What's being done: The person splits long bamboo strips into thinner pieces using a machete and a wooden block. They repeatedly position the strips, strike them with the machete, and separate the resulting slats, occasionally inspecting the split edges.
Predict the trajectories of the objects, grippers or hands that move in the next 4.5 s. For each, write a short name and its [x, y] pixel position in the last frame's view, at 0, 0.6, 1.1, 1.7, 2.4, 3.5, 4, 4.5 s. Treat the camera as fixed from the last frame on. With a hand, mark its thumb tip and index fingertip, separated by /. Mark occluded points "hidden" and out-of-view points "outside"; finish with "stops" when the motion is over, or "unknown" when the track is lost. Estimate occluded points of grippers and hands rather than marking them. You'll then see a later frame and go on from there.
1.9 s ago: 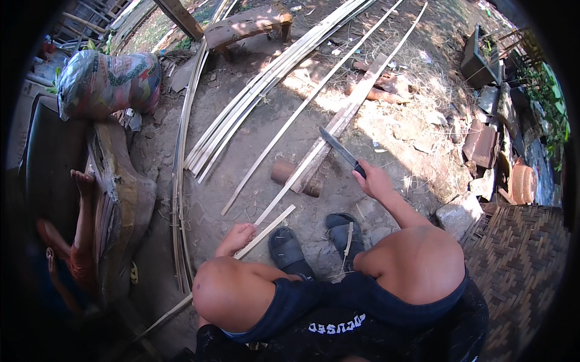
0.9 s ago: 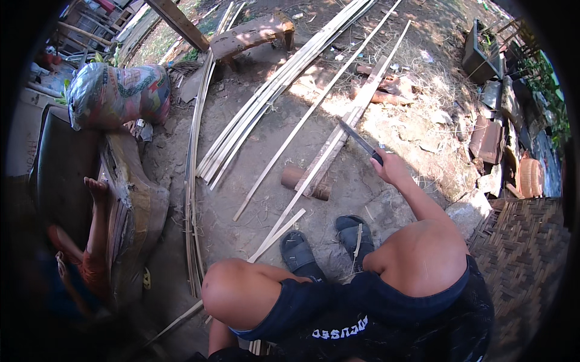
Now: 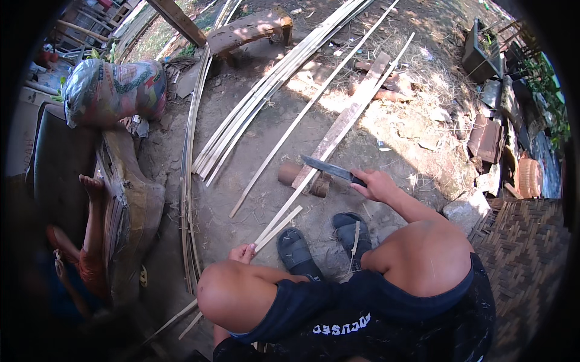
machete with dark handle: [335, 171] [356, 144] [335, 159] [353, 146] [361, 139] [344, 151] [314, 203] [354, 149]
long thin bamboo strip: [306, 181] [292, 189] [280, 206] [295, 190] [286, 201] [271, 213] [282, 211] [280, 213]
left hand: [252, 248]/[252, 259] [250, 239]/[251, 247] [257, 197]/[261, 196] [257, 231]/[259, 239] [251, 238]/[252, 249] [255, 235]/[258, 244] [277, 215]/[280, 221] [275, 217]/[277, 223]
right hand: [356, 179]/[357, 168] [362, 162]/[366, 152] [349, 178]/[351, 165] [359, 167]/[363, 158] [365, 162]/[369, 154] [356, 171]/[358, 159] [340, 206]/[340, 193] [365, 171]/[367, 160]

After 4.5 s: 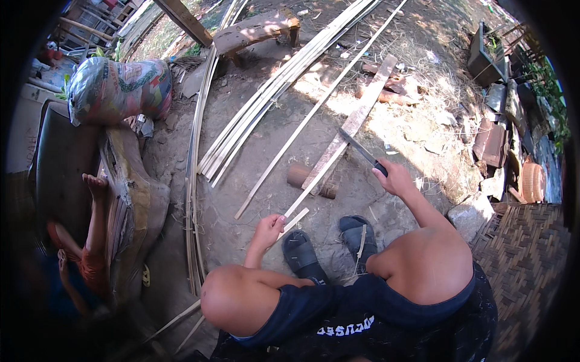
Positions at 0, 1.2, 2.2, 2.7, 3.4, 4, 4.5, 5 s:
machete with dark handle: [363, 151] [316, 207] [361, 150] [316, 192] [368, 151] [390, 163] [387, 159] [377, 157]
long thin bamboo strip: [287, 214] [293, 213] [290, 213] [285, 204] [290, 206] [210, 273] [196, 291] [215, 278]
left hand: [282, 218]/[283, 223] [290, 215]/[289, 225] [291, 216]/[288, 221] [287, 209]/[278, 213] [288, 208]/[280, 214] [289, 196]/[289, 197] [238, 250]/[235, 250] [233, 254]/[231, 253]
right hand: [374, 174]/[376, 163] [340, 213]/[340, 201] [372, 167]/[374, 158] [338, 211]/[339, 196] [376, 174]/[379, 164] [382, 162]/[386, 153] [381, 159]/[384, 151] [379, 167]/[381, 160]

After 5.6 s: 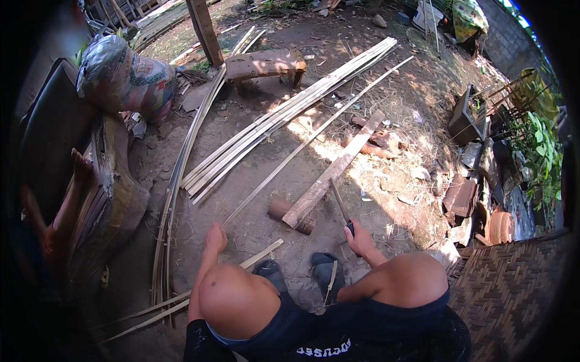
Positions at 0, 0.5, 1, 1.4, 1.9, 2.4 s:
machete with dark handle: [343, 208] [356, 216] [327, 230] [314, 237] [316, 215] [321, 208]
long thin bamboo strip: [313, 137] [323, 118] [368, 172] [363, 175] [363, 165] [367, 168]
left hand: [233, 228]/[227, 221] [259, 202]/[257, 203] [287, 221]/[283, 220] [324, 197]/[315, 190] [345, 183]/[341, 178] [351, 177]/[350, 177]
right hand: [354, 230]/[360, 221] [350, 230]/[357, 222] [331, 245]/[325, 245] [320, 257]/[316, 254] [331, 248]/[327, 243] [330, 244]/[328, 240]

